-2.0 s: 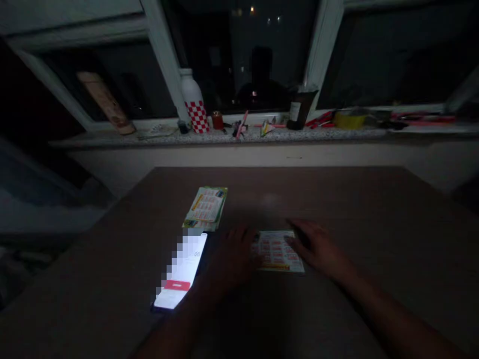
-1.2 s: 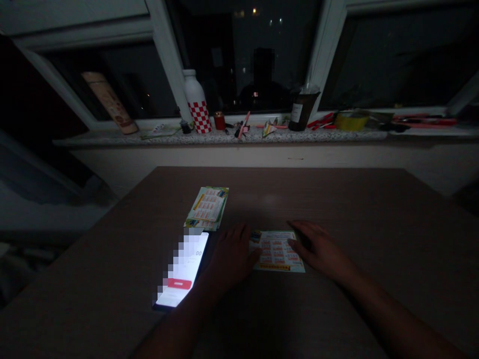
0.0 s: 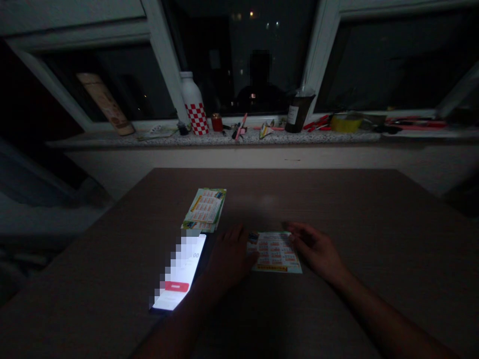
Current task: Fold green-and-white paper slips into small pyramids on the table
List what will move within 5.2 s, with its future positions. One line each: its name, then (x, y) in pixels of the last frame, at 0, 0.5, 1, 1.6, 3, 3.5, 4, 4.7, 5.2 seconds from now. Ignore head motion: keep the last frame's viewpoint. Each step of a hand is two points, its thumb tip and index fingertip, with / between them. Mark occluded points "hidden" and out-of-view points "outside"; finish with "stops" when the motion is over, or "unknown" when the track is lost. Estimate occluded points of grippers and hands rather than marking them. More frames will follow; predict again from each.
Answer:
left hand: (255, 252)/(251, 231) (256, 252)/(250, 232) (266, 256)/(260, 236) (256, 254)/(263, 240) (264, 262)/(262, 240) (266, 254)/(258, 230) (270, 247)/(267, 252) (269, 246)/(270, 251) (269, 246)/(271, 251)
right hand: (291, 237)/(287, 227) (295, 230)/(293, 222) (290, 238)/(286, 229) (278, 251)/(271, 239) (276, 248)/(276, 228) (277, 251)/(284, 220) (284, 248)/(292, 218) (281, 247)/(286, 222) (281, 248)/(285, 222)

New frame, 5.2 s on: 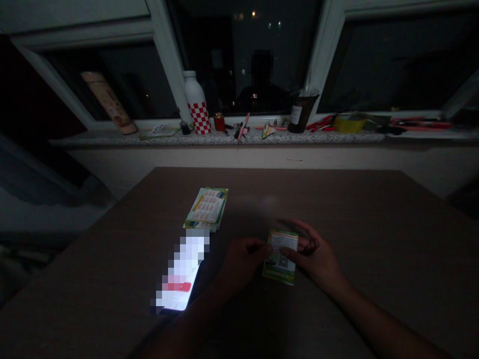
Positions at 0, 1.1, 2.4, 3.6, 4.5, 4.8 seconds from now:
right hand: (284, 248)/(288, 222) (282, 260)/(278, 255) (282, 249)/(278, 245) stops

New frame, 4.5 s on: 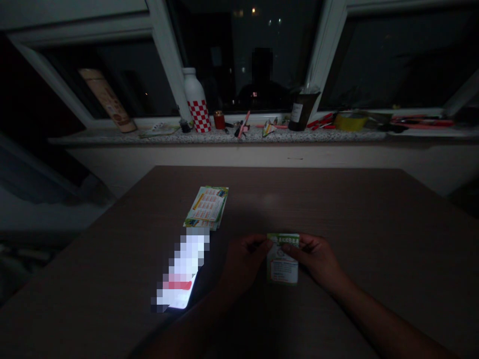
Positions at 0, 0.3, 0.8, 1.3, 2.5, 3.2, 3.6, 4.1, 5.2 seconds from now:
green-and-white paper slip: (283, 258) (283, 259) (277, 252) (277, 251) (282, 256) (274, 248) (270, 251) (271, 252) (277, 252)
left hand: (272, 241)/(274, 245) (272, 242)/(274, 244) (265, 236)/(268, 239) (265, 234)/(268, 236) (272, 239)/(275, 243) (262, 232)/(265, 235) (260, 235)/(263, 238) (259, 238)/(259, 234) (276, 259)/(281, 255)
right hand: (283, 248)/(279, 243) (283, 247)/(279, 243) (273, 262)/(271, 243) (273, 260)/(270, 239) (279, 250)/(278, 229) (283, 245)/(283, 228) (285, 240)/(285, 227) (281, 251)/(275, 238) (283, 245)/(277, 227)

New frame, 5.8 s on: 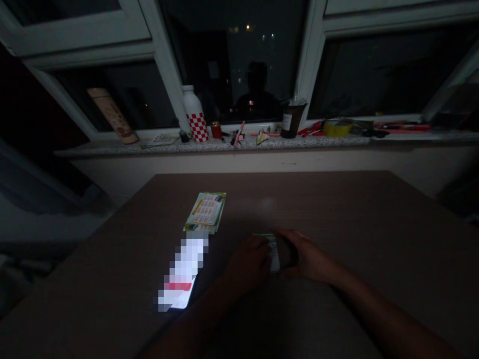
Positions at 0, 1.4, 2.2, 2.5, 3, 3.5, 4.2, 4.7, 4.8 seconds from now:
green-and-white paper slip: (272, 251) (270, 250) (268, 239) (269, 246) (270, 247) (269, 245) stops
left hand: (270, 260)/(275, 253) (266, 260)/(272, 246) (258, 242)/(258, 235) (264, 248)/(266, 247) (265, 250)/(266, 252) (268, 253)/(269, 253) (266, 253)/(267, 253) (253, 244)/(254, 243) (261, 249)/(262, 248)
right hand: (284, 277)/(274, 231) (274, 258)/(267, 232) (281, 243)/(275, 243) (277, 250)/(271, 248) (276, 254)/(272, 250) (275, 256)/(271, 253) (276, 257)/(272, 254) (286, 247)/(282, 246) (283, 251)/(278, 248)

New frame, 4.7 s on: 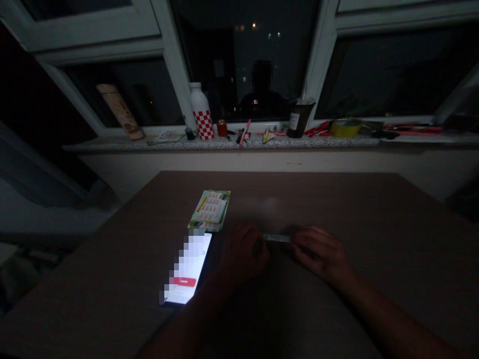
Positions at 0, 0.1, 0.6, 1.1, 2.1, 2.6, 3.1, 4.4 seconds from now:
green-and-white paper slip: (276, 238) (279, 241) (279, 246) (281, 241) (277, 242) (281, 243) (285, 244) (291, 245)
left hand: (260, 243)/(261, 242) (268, 248)/(269, 247) (274, 251)/(274, 251) (257, 240)/(259, 241) (265, 243)/(265, 244) (281, 257)/(280, 256) (268, 247)/(270, 249) (263, 247)/(273, 239)
right hand: (295, 247)/(290, 245) (291, 250)/(286, 248) (286, 255)/(282, 254) (297, 246)/(292, 245) (294, 248)/(290, 243) (288, 254)/(285, 255) (303, 242)/(303, 244) (303, 227)/(297, 225)

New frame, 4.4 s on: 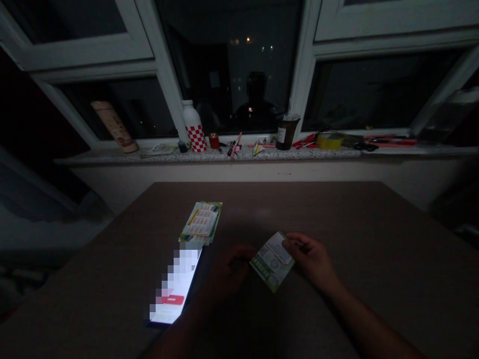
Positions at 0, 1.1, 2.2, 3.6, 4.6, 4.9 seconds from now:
green-and-white paper slip: (272, 261) (260, 255) (268, 268) (266, 271) (263, 272) (261, 273)
left hand: (246, 264)/(255, 256) (258, 260)/(257, 265) (259, 265)/(258, 267) (256, 265)/(259, 267) (255, 266)/(260, 270) (254, 267)/(258, 272)
right hand: (283, 243)/(280, 241) (267, 272)/(261, 258) (269, 263)/(268, 258) (272, 264)/(268, 260) (272, 268)/(267, 267) (271, 269)/(268, 268)

